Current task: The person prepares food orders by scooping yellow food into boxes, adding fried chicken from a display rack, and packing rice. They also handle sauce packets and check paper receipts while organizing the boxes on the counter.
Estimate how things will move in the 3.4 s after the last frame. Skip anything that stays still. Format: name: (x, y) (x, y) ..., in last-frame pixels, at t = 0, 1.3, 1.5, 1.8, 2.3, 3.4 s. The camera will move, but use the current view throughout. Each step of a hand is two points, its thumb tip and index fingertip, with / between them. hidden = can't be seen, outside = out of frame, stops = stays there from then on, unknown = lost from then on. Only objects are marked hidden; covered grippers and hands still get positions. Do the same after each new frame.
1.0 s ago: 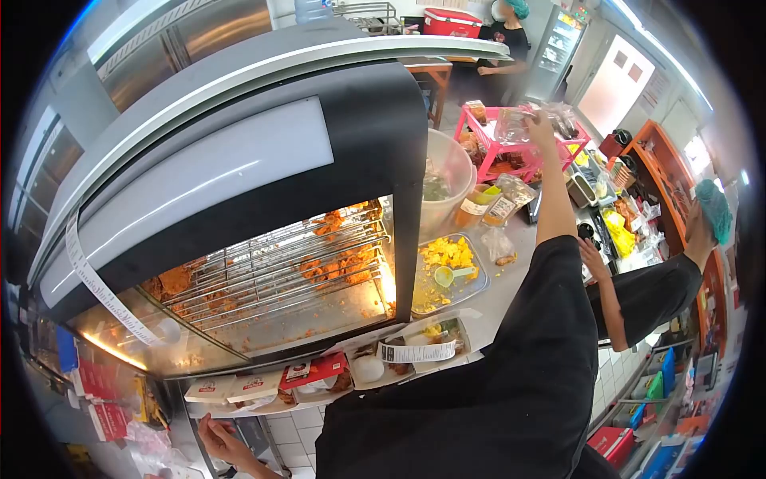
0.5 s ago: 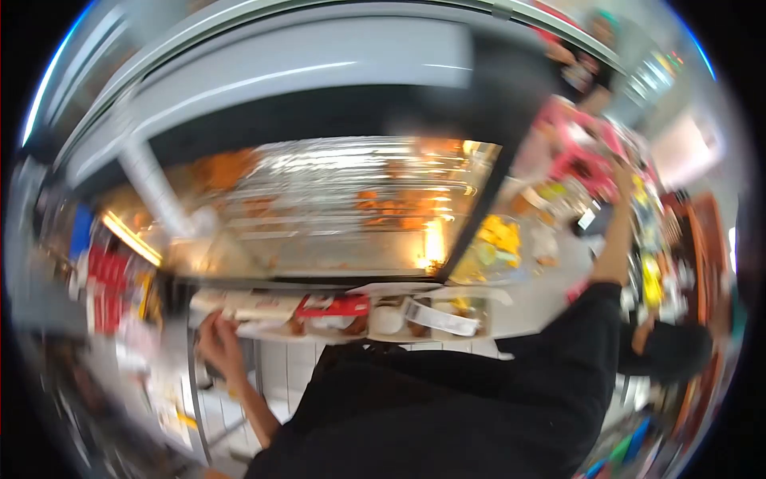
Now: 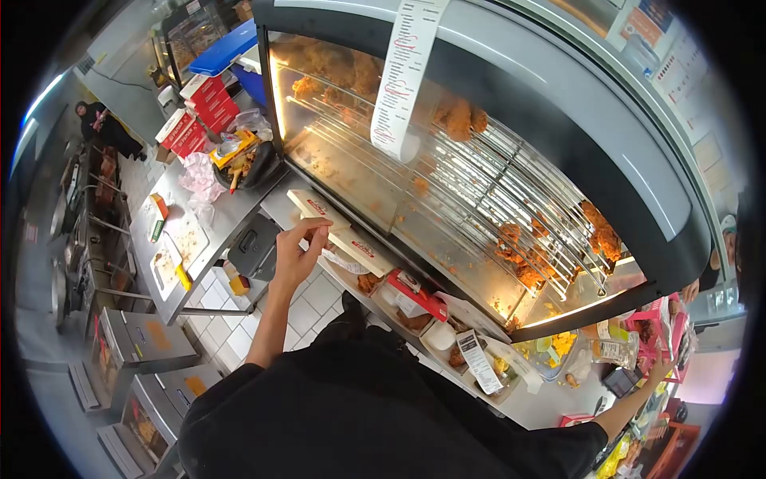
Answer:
clear disposable plastic glove: hidden (197, 199) (198, 209) (197, 199) (220, 174) (221, 182)
left hand: (324, 229)/(329, 223) (206, 210)/(206, 206) (200, 214)/(198, 211) (191, 201)/(198, 198) (225, 176)/(240, 178) (218, 173)/(228, 164)
right hand: (661, 350)/(675, 351) (244, 230)/(244, 238) (238, 224)/(240, 228) (221, 215)/(226, 215) (218, 203)/(221, 198) (211, 202)/(216, 196)

